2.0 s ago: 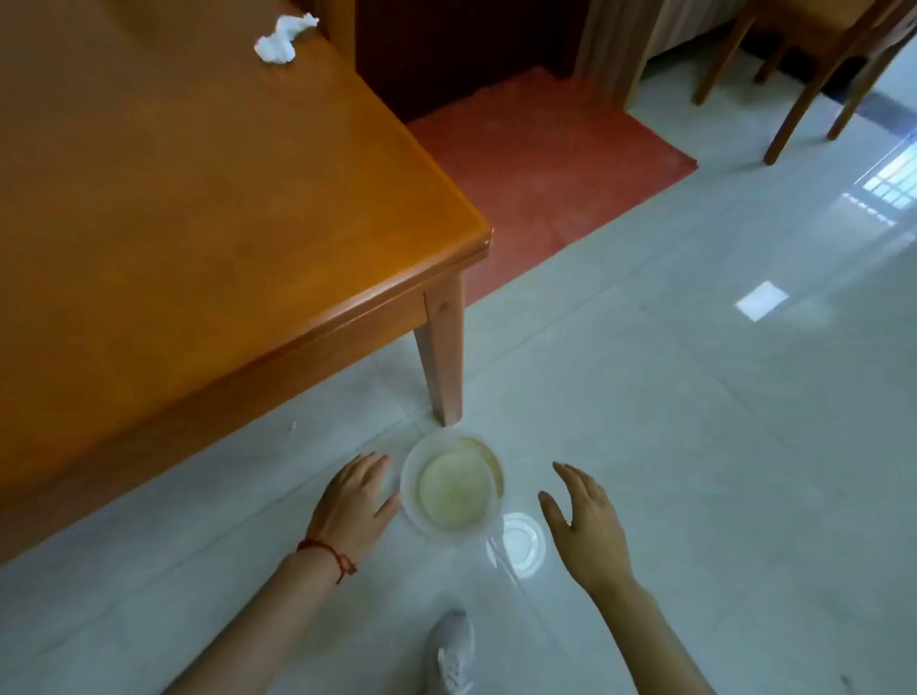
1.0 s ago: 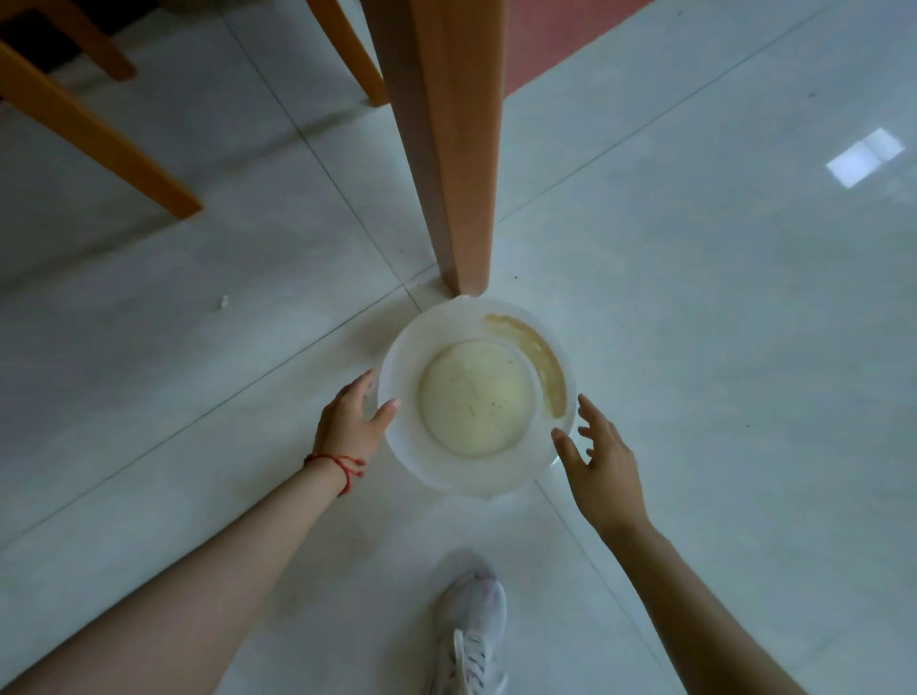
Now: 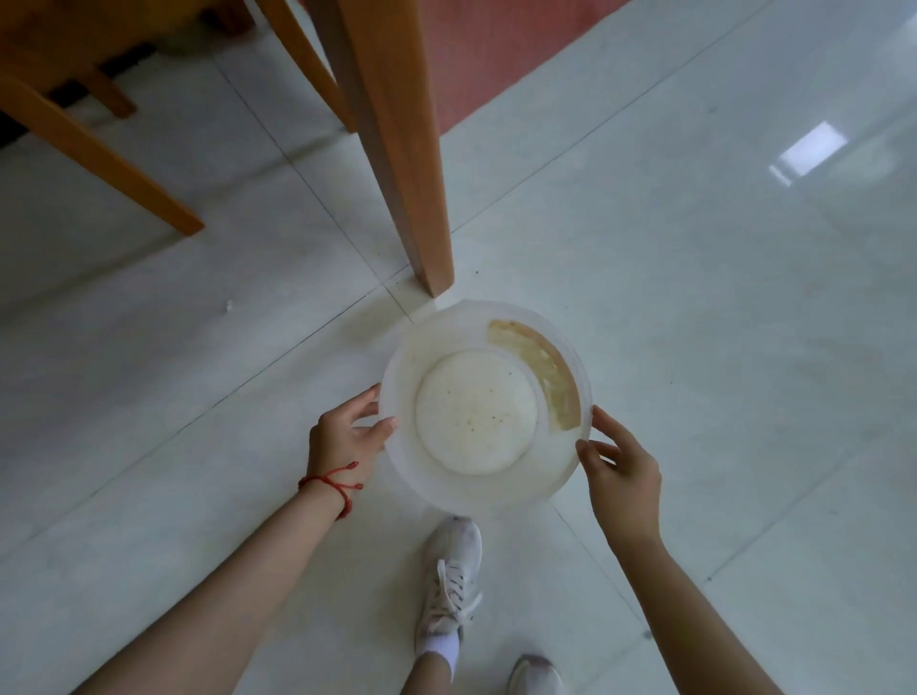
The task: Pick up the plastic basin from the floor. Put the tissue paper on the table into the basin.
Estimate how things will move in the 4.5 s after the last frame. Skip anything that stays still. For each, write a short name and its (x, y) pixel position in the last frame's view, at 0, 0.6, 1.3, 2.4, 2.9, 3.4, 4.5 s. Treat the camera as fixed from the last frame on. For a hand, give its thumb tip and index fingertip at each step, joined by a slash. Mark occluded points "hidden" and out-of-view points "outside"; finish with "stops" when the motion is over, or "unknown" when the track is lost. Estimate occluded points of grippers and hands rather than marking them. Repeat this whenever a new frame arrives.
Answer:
translucent plastic basin: (484, 408) (694, 474) hidden hidden hidden hidden outside
left hand: (392, 417)/(383, 378) (430, 493)/(403, 368) unknown
right hand: (583, 445)/(586, 405) outside unknown

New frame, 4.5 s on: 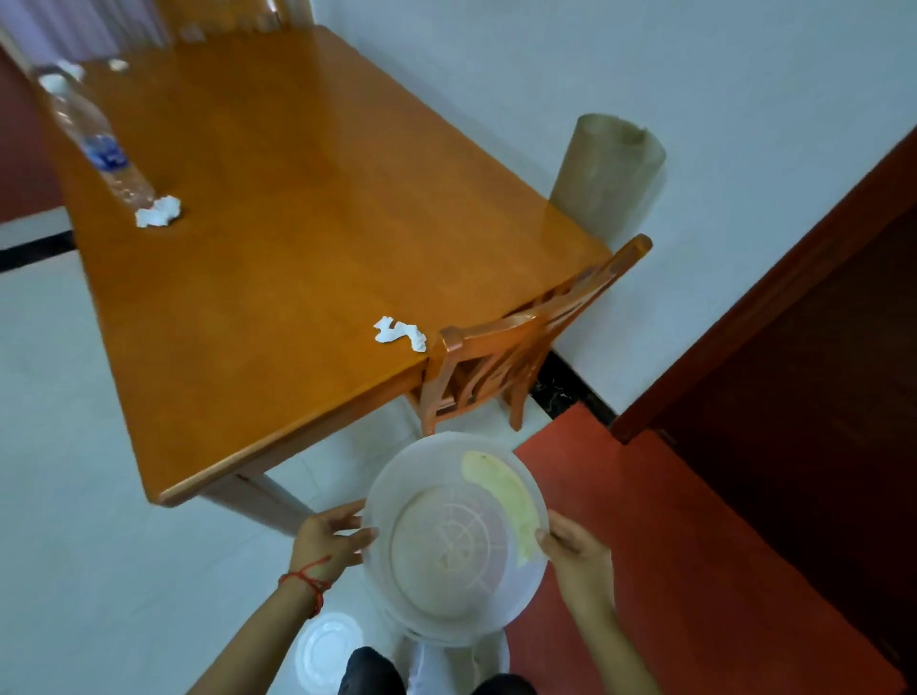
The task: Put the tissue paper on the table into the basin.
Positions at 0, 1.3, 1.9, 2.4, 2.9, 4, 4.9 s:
translucent plastic basin: (456, 537) (387, 473) (384, 476) (381, 477) (381, 480) (346, 579) outside
crumpled white tissue: (401, 334) (401, 334) (401, 334) (381, 340) (375, 419) (333, 570) outside
left hand: (377, 529)/(372, 504) (320, 498)/(308, 484) (315, 506)/(302, 493) (312, 502)/(298, 488) (312, 504)/(299, 490) (278, 664)/(252, 649) outside
right hand: (534, 537)/(532, 509) (453, 435)/(456, 415) (371, 354)/(377, 332) (388, 346)/(383, 329) (373, 431)/(365, 407) (394, 496)/(380, 478) outside

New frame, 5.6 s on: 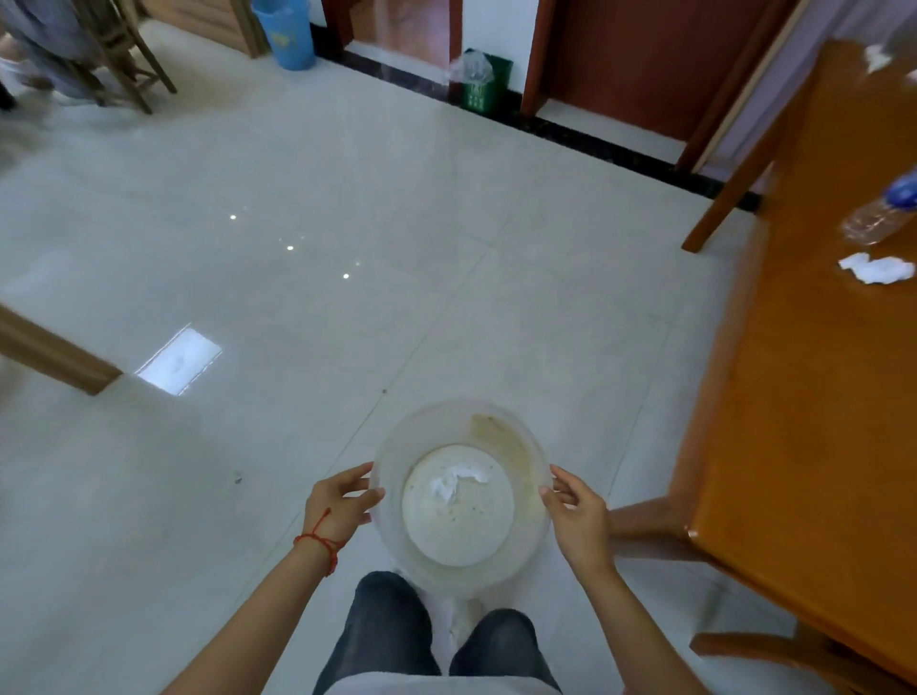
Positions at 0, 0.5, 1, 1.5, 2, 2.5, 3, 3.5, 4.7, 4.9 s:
translucent plastic basin: (461, 497) (453, 331) (518, 240) (583, 193) (616, 177) (645, 205) (681, 222) stops
crumpled white tissue: (456, 480) (451, 310) (520, 220) (585, 174) (627, 161) (657, 194) (695, 210) (704, 217) (708, 212) (706, 210)
crumpled white tissue: (877, 268) (877, 268) (877, 268) (877, 268) (877, 268) (877, 268) (877, 268) (877, 268) (840, 244) (776, 210)
left hand: (385, 487)/(375, 463) (391, 310)/(390, 297) (468, 217)/(468, 211) (543, 165)/(547, 162) (604, 142)/(614, 144) (646, 170)/(661, 175) (684, 185)/(698, 190) (694, 185)/(706, 192) stops
right hand: (541, 486)/(549, 464) (522, 335)/(532, 325) (579, 246)/(588, 243) (635, 211)/(647, 210) (645, 207)/(659, 214) (658, 237)/(667, 249) (695, 257)/(704, 269) (729, 252)/(740, 273) (831, 237)/(842, 241) (767, 205)/(777, 206)

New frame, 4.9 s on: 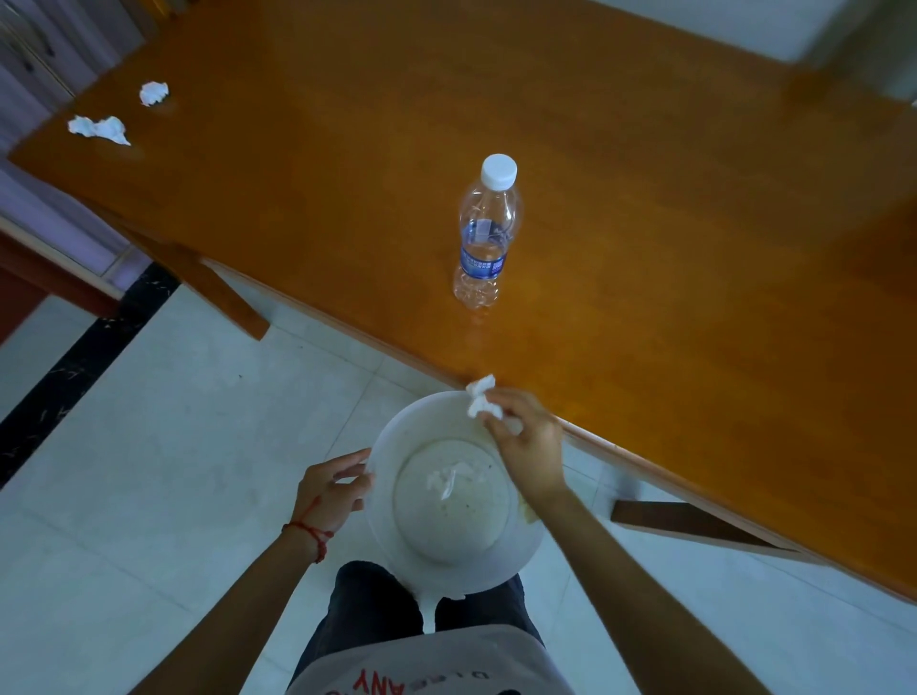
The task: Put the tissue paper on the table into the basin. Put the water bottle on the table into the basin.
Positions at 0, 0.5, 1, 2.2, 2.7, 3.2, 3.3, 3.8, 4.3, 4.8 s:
translucent plastic basin: (456, 494) (421, 479) (404, 465) (407, 480) (380, 500) (286, 540) (253, 545) (60, 546) outside outside
clear water bottle with blue label: (487, 236) (487, 236) (487, 236) (407, 478) (383, 494) (296, 530) (268, 536) (97, 534) (19, 433) outside
crumpled white tissue: (451, 477) (424, 465) (404, 447) hidden hidden hidden hidden hidden hidden hidden
crumpled white tissue: (483, 397) (409, 443) (390, 426) hidden hidden hidden hidden hidden hidden hidden
left hand: (372, 472)/(371, 447) (334, 474)/(332, 450) (317, 455)/(317, 431) (315, 483)/(311, 459) (287, 524)/(280, 499) (194, 600)/(186, 579) (162, 612)/(153, 590) outside outside outside
right hand: (484, 414)/(483, 398) (454, 424)/(474, 383) (466, 233)/(527, 186) (382, 457)/(406, 406) (457, 442)/(472, 415) (352, 473)/(353, 458) (319, 476)/(320, 459) (127, 461)/(133, 442) (33, 355)/(41, 342) outside

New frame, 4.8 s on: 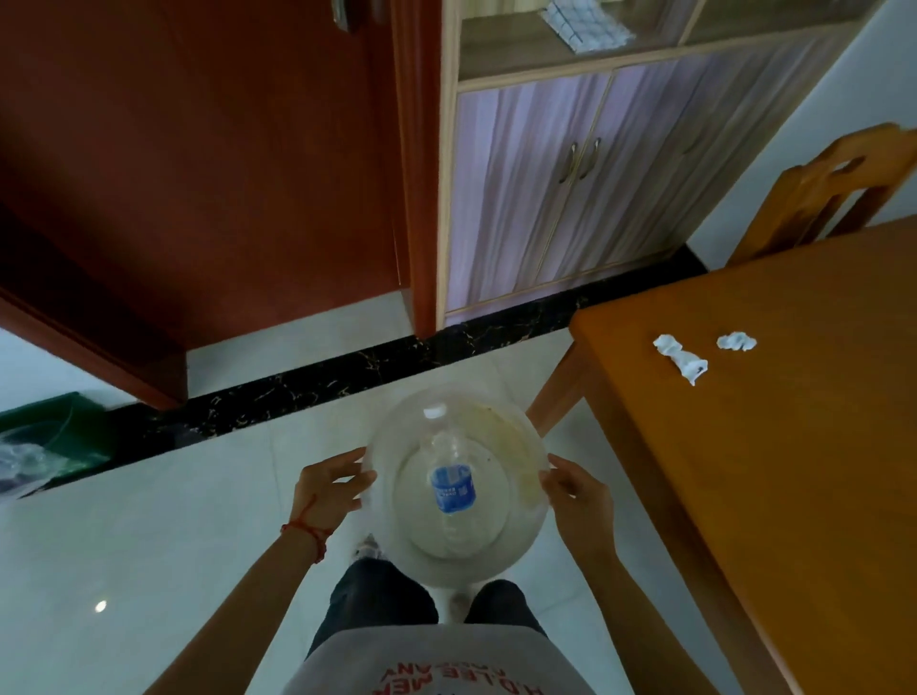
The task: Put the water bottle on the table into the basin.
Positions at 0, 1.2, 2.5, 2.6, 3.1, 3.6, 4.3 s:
translucent plastic basin: (457, 486) (540, 416) (544, 420) (543, 421) (515, 399) (471, 348) (464, 238)
clear water bottle with blue label: (451, 479) (536, 415) (541, 420) (540, 419) (517, 402) (471, 352) (465, 244)
crumpled white tissue: (681, 358) (681, 358) (655, 343) (634, 349) hidden hidden (440, 230)
left hand: (375, 475)/(370, 451) (499, 353)/(511, 342) (499, 357)/(508, 346) (498, 358)/(507, 347) (465, 348)/(474, 336) (414, 314)/(423, 301) (436, 198)/(451, 188)
right hand: (543, 471)/(542, 458) (610, 471)/(620, 466) (655, 357)/(659, 352) (631, 360)/(640, 353) (558, 383)/(591, 369) (547, 364)/(554, 359) (513, 275)/(524, 277)

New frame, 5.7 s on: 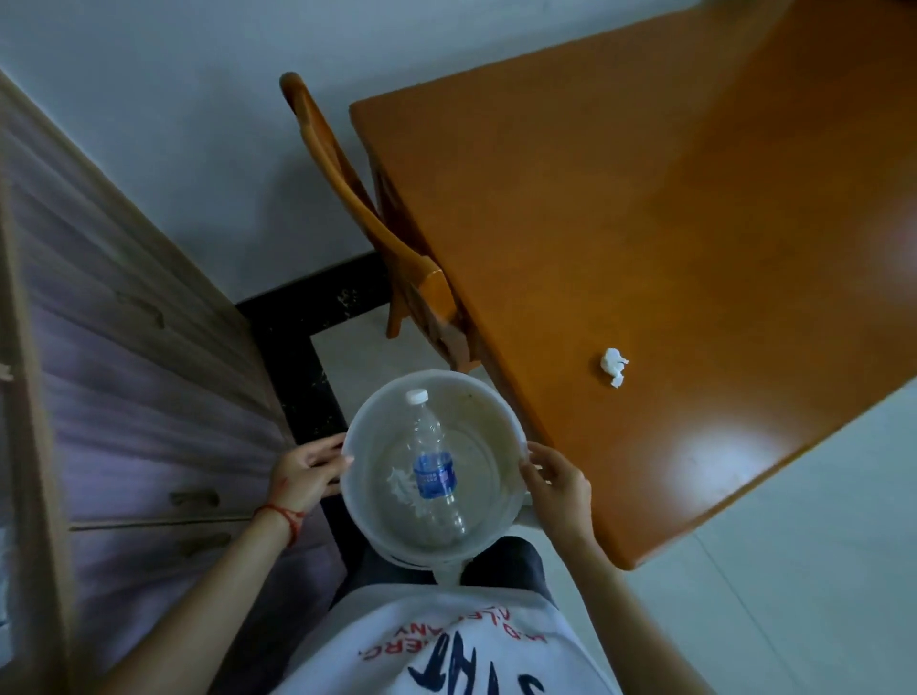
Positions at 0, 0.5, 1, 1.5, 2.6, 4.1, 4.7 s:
translucent plastic basin: (434, 469) (442, 454) (444, 455) (445, 459) (438, 494) outside outside
clear water bottle with blue label: (433, 467) (440, 453) (441, 455) (443, 457) (433, 487) outside outside
crumpled white tissue: (404, 486) (411, 476) (416, 479) (417, 482) (408, 514) hidden hidden
small crumpled white tissue: (613, 365) (613, 365) (605, 372) (518, 409) hidden hidden hidden
left hand: (351, 458)/(348, 435) (362, 444)/(358, 421) (365, 444)/(362, 421) (367, 448)/(362, 425) (355, 507)/(345, 479) outside/(612, 670) outside
right hand: (524, 455)/(520, 444) (583, 405)/(601, 382) (603, 369)/(602, 349) (511, 411)/(509, 391) (520, 458)/(519, 448) outside outside

